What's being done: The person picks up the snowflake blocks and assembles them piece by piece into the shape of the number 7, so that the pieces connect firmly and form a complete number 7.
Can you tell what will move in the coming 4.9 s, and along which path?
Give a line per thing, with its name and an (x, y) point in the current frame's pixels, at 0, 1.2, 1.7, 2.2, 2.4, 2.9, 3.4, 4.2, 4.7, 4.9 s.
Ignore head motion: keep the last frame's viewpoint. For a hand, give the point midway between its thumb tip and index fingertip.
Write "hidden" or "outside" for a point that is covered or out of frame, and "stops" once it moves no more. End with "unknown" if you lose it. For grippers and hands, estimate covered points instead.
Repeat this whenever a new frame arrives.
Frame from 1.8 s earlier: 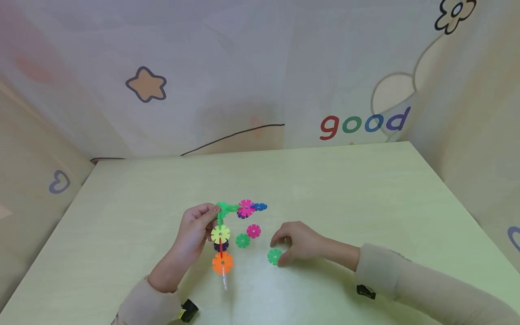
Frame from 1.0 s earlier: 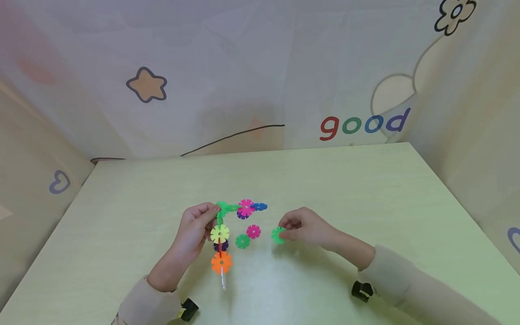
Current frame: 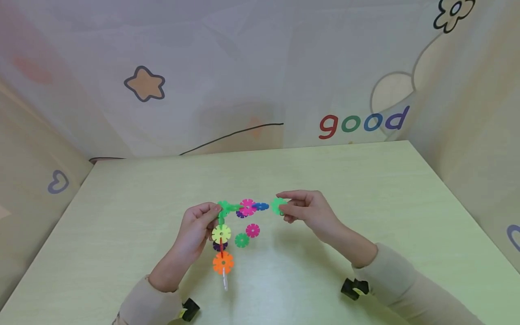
multicolored snowflake block chain: (223, 211) (229, 217) (227, 225) (225, 232) (225, 233) (225, 233) (228, 241) (212, 244) (196, 237) (196, 237)
light green snowflake block: (279, 207) (276, 204) (272, 208) (269, 211) (268, 212) (266, 214) (266, 209) (252, 212) (235, 205) (234, 205)
left hand: (226, 208) (235, 210) (245, 206) (251, 212) (250, 213) (249, 212) (254, 214) (244, 217) (228, 210) (227, 210)
right hand: (280, 199) (276, 198) (272, 201) (269, 204) (269, 206) (267, 207) (270, 203) (269, 209) (255, 222) (254, 225)

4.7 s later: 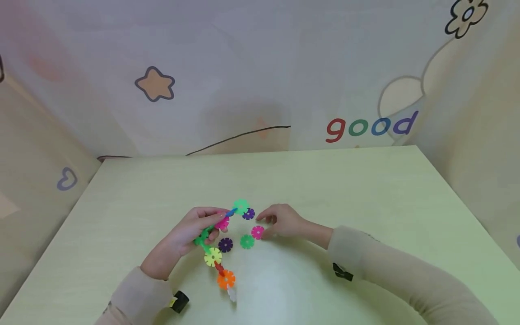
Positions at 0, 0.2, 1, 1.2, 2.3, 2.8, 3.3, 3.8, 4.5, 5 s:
multicolored snowflake block chain: (202, 237) (202, 237) (207, 239) (209, 241) (216, 248) (216, 248) (218, 249) (215, 248) (188, 244) (177, 241)
light green snowflake block: (241, 207) (240, 206) (245, 208) (248, 210) (262, 221) (260, 220) (262, 221) (260, 220) (232, 212) (220, 211)
pink snowflake block: (258, 232) (258, 232) (269, 223) (270, 216) (275, 217) (273, 216) (274, 216) (272, 215) (244, 206) (231, 205)
left hand: (234, 211) (234, 211) (239, 215) (241, 217) (251, 224) (250, 225) (253, 226) (250, 225) (224, 217) (212, 216)
right hand: (261, 224) (260, 227) (271, 220) (273, 213) (278, 213) (276, 214) (277, 216) (275, 213) (264, 205) (254, 206)

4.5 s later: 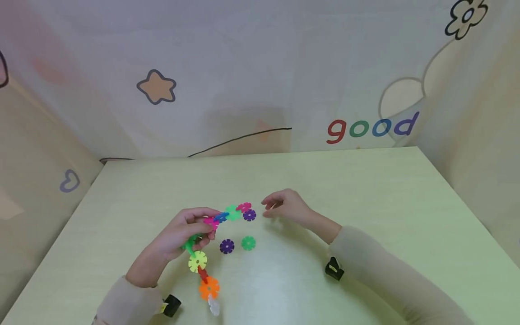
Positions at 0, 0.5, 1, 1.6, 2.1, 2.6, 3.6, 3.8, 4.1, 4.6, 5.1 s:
multicolored snowflake block chain: (189, 245) (178, 242) (175, 242) (179, 244) (185, 243) (188, 242) (192, 242) (192, 242) (190, 244) (183, 244) (170, 244)
light green snowflake block: (233, 213) (221, 212) (220, 212) (223, 214) (230, 213) (232, 213) (236, 212) (235, 211) (234, 213) (227, 212) (213, 211)
pink snowflake block: (245, 208) (232, 206) (231, 208) (235, 209) (242, 208) (244, 208) (248, 209) (246, 208) (245, 209) (237, 206) (223, 205)
purple snowflake block: (249, 215) (249, 215) (253, 213) (261, 209) (264, 208) (260, 204) (259, 207) (257, 205) (256, 204) (248, 202) (235, 200)
left hand: (225, 218) (213, 217) (211, 218) (215, 219) (221, 219) (223, 219) (227, 217) (226, 216) (226, 218) (218, 218) (206, 217)
right hand: (265, 206) (255, 207) (256, 211) (263, 208) (266, 203) (262, 200) (258, 201) (257, 199) (258, 195) (262, 209) (252, 232)

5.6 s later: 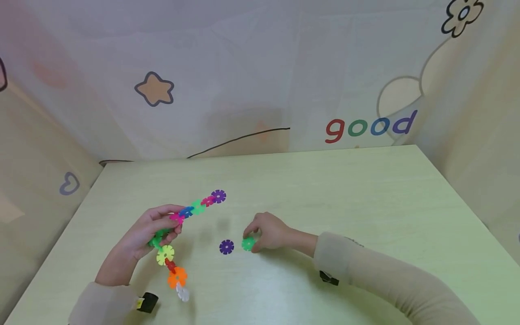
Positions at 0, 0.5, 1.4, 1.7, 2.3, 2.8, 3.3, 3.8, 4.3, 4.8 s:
multicolored snowflake block chain: (158, 239) (160, 244) (182, 252) (186, 252) (186, 253) (188, 250) (169, 250) (151, 250) stops
light green snowflake block: (197, 208) (202, 210) (228, 221) (231, 222) (232, 224) (232, 219) (213, 215) (193, 213) stops
pink snowflake block: (208, 201) (213, 204) (238, 215) (242, 217) (244, 220) (243, 214) (225, 208) (205, 207) stops
purple snowflake block: (219, 196) (223, 199) (250, 211) (255, 213) (255, 215) (256, 209) (236, 204) (215, 202) stops
green snowflake block: (249, 244) (256, 228) (269, 201) (266, 206) (266, 207) (267, 203) (249, 198) (227, 195) (221, 192) (223, 192)
left hand: (191, 214) (195, 216) (217, 226) (221, 226) (223, 227) (221, 224) (204, 221) (186, 219) stops
right hand: (252, 240) (258, 228) (269, 202) (268, 206) (267, 207) (268, 204) (261, 213) (241, 232) (232, 240) (236, 243)

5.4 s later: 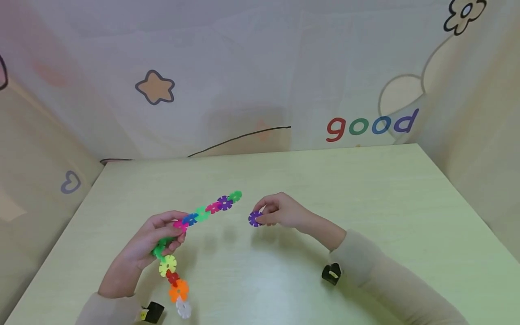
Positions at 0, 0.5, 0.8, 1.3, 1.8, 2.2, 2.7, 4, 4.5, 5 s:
multicolored snowflake block chain: (160, 249) (167, 252) (173, 253) (183, 255) (202, 258) (213, 262) (222, 271) (219, 277) (219, 274) (223, 273)
light green snowflake block: (202, 214) (211, 218) (217, 219) (226, 222) (240, 220) (245, 223) (245, 231) (241, 239) stops
pink snowflake block: (214, 208) (223, 212) (228, 213) (237, 216) (250, 214) (254, 216) (253, 222) hidden hidden (251, 227)
purple snowflake block: (224, 203) (234, 208) (240, 209) (249, 211) (260, 209) (264, 210) (261, 214) stops
green snowflake block: (236, 197) (246, 202) (253, 203) (260, 205) (271, 203) (274, 203) (269, 205) (262, 209) stops
dark purple snowflake block: (255, 218) (271, 203) (270, 197) (271, 199) (281, 197) (284, 198) (280, 198) (270, 200) stops
left hand: (194, 220) (202, 224) (208, 225) (217, 227) (235, 224) (244, 228) (259, 228) (266, 212) stops
right hand: (258, 214) (272, 198) (271, 191) (271, 193) (279, 191) (282, 191) (278, 191) (270, 194) stops

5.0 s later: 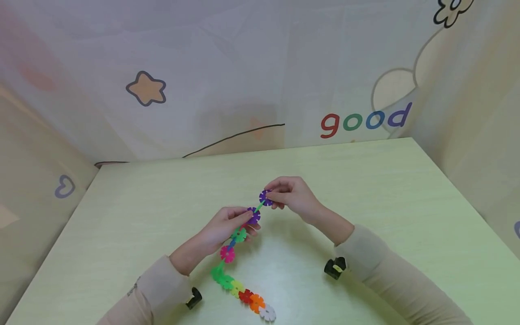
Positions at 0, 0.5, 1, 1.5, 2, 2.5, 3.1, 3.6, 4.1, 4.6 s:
multicolored snowflake block chain: (219, 273) (218, 272) (217, 273) (217, 272) (223, 248) (226, 240) (235, 233) (244, 214) (246, 212) (253, 208)
light green snowflake block: (239, 235) (244, 232) (246, 236) (246, 236) (258, 225) (263, 223) (273, 224) (280, 225) (281, 223) (285, 226)
pink snowflake block: (246, 226) (251, 223) (254, 228) (254, 228) (267, 220) (273, 219) (283, 223) (290, 227) (290, 226) (294, 231)
purple snowflake block: (253, 216) (259, 215) (262, 221) (262, 222) (276, 218) (282, 218) (294, 224) (300, 232) (299, 232) (302, 240)
green snowflake block: (259, 207) (266, 208) (270, 215) (271, 216) (285, 214) (293, 215) (304, 223) (311, 236) (310, 235) (312, 245)
dark purple snowflake block: (266, 198) (275, 202) (277, 209) (278, 211) (293, 210) (302, 215) (314, 224) (321, 242) (320, 241) (321, 254)
left hand: (260, 213) (245, 225) (230, 254) (228, 257) (236, 235) (235, 234) (237, 227) (246, 204) (239, 230) (234, 227)
right hand: (268, 191) (276, 194) (280, 203) (276, 210) (288, 210) (296, 211) (309, 218) (315, 229) (300, 217) (303, 229)

